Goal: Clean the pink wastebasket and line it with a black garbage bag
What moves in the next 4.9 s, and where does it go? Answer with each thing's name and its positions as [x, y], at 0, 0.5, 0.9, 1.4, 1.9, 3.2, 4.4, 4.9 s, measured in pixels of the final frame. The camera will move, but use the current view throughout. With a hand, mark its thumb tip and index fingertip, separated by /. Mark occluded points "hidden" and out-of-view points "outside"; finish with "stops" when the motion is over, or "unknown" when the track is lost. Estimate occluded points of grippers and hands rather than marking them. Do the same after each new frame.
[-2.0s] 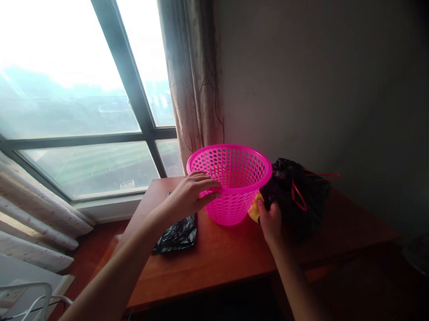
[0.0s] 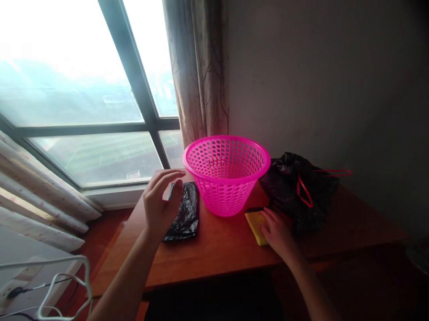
empty black garbage bag: [184, 211] [184, 211] [179, 232] [153, 250] [141, 238] [174, 239] [213, 202] [188, 192]
left hand: [184, 185]/[188, 178] [170, 233]/[170, 221] [157, 254]/[161, 243] [152, 254]/[146, 234] [129, 253]/[146, 242] unknown
right hand: [264, 223]/[260, 212] [230, 243]/[223, 226] [205, 252]/[188, 242] [160, 212]/[140, 196] [162, 282]/[161, 243] [198, 248]/[195, 240] [266, 122]/[258, 122] [232, 164]/[227, 156]

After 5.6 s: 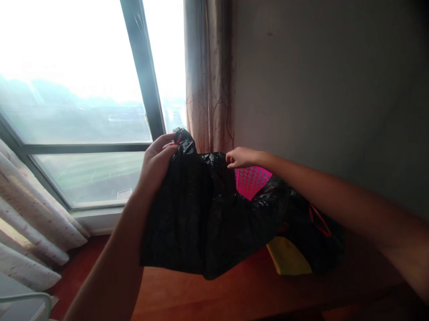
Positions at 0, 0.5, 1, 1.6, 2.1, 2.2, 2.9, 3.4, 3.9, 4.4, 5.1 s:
empty black garbage bag: [204, 214] [204, 219] [213, 217] [220, 210] [225, 202] [227, 202] [232, 171] [226, 171] [231, 177] [232, 176] [232, 186]
left hand: [181, 146]/[184, 137] [186, 147]/[187, 140] [196, 147]/[198, 139] [203, 147]/[205, 141] [215, 151]/[213, 145] [217, 150]/[214, 145] [208, 150]/[209, 144] [168, 160]/[166, 155] [177, 173]/[173, 171] [204, 178]/[204, 171] [200, 215]/[210, 209]
right hand: [229, 171]/[227, 166] [230, 158]/[224, 160] [265, 168]/[263, 162] [279, 169]/[274, 165] [236, 180]/[236, 179] [237, 172]/[239, 172] [258, 145]/[255, 146] [275, 163]/[275, 162] [286, 178]/[283, 173] [261, 175]/[253, 167] [282, 206]/[271, 206]

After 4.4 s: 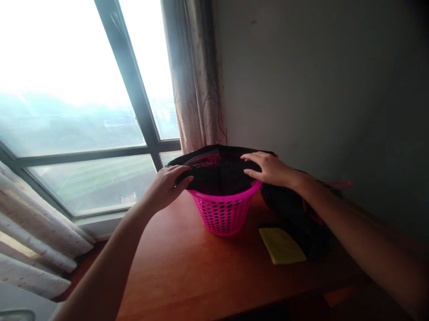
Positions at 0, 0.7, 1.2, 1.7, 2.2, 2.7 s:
empty black garbage bag: [220, 173] [220, 182] [218, 181] [219, 193] [221, 194] [223, 195]
left hand: [190, 178]/[191, 170] [189, 214]/[199, 207] [197, 166]/[202, 159] [193, 174]/[193, 174] [199, 162]/[200, 162] [194, 160]/[194, 163]
right hand: [249, 169]/[241, 162] [270, 198]/[260, 199] [246, 164]/[239, 159] [252, 167]/[252, 165] [220, 160]/[216, 161] [217, 155]/[220, 155]

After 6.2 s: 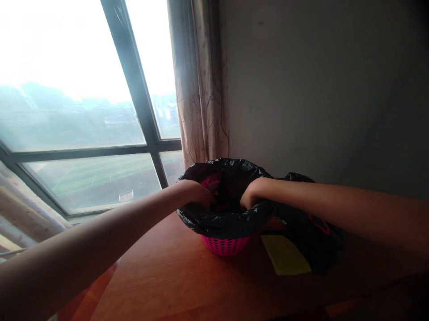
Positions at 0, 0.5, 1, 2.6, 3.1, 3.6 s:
pink perforated wastebasket: [226, 242] [226, 242] [226, 242] [235, 201] [250, 190] [250, 189]
yellow cleaning cloth: [285, 255] [285, 255] [285, 255] [285, 255] [285, 255] [270, 242]
empty black garbage bag: [227, 199] [227, 199] [227, 199] [235, 176] [252, 168] [253, 166]

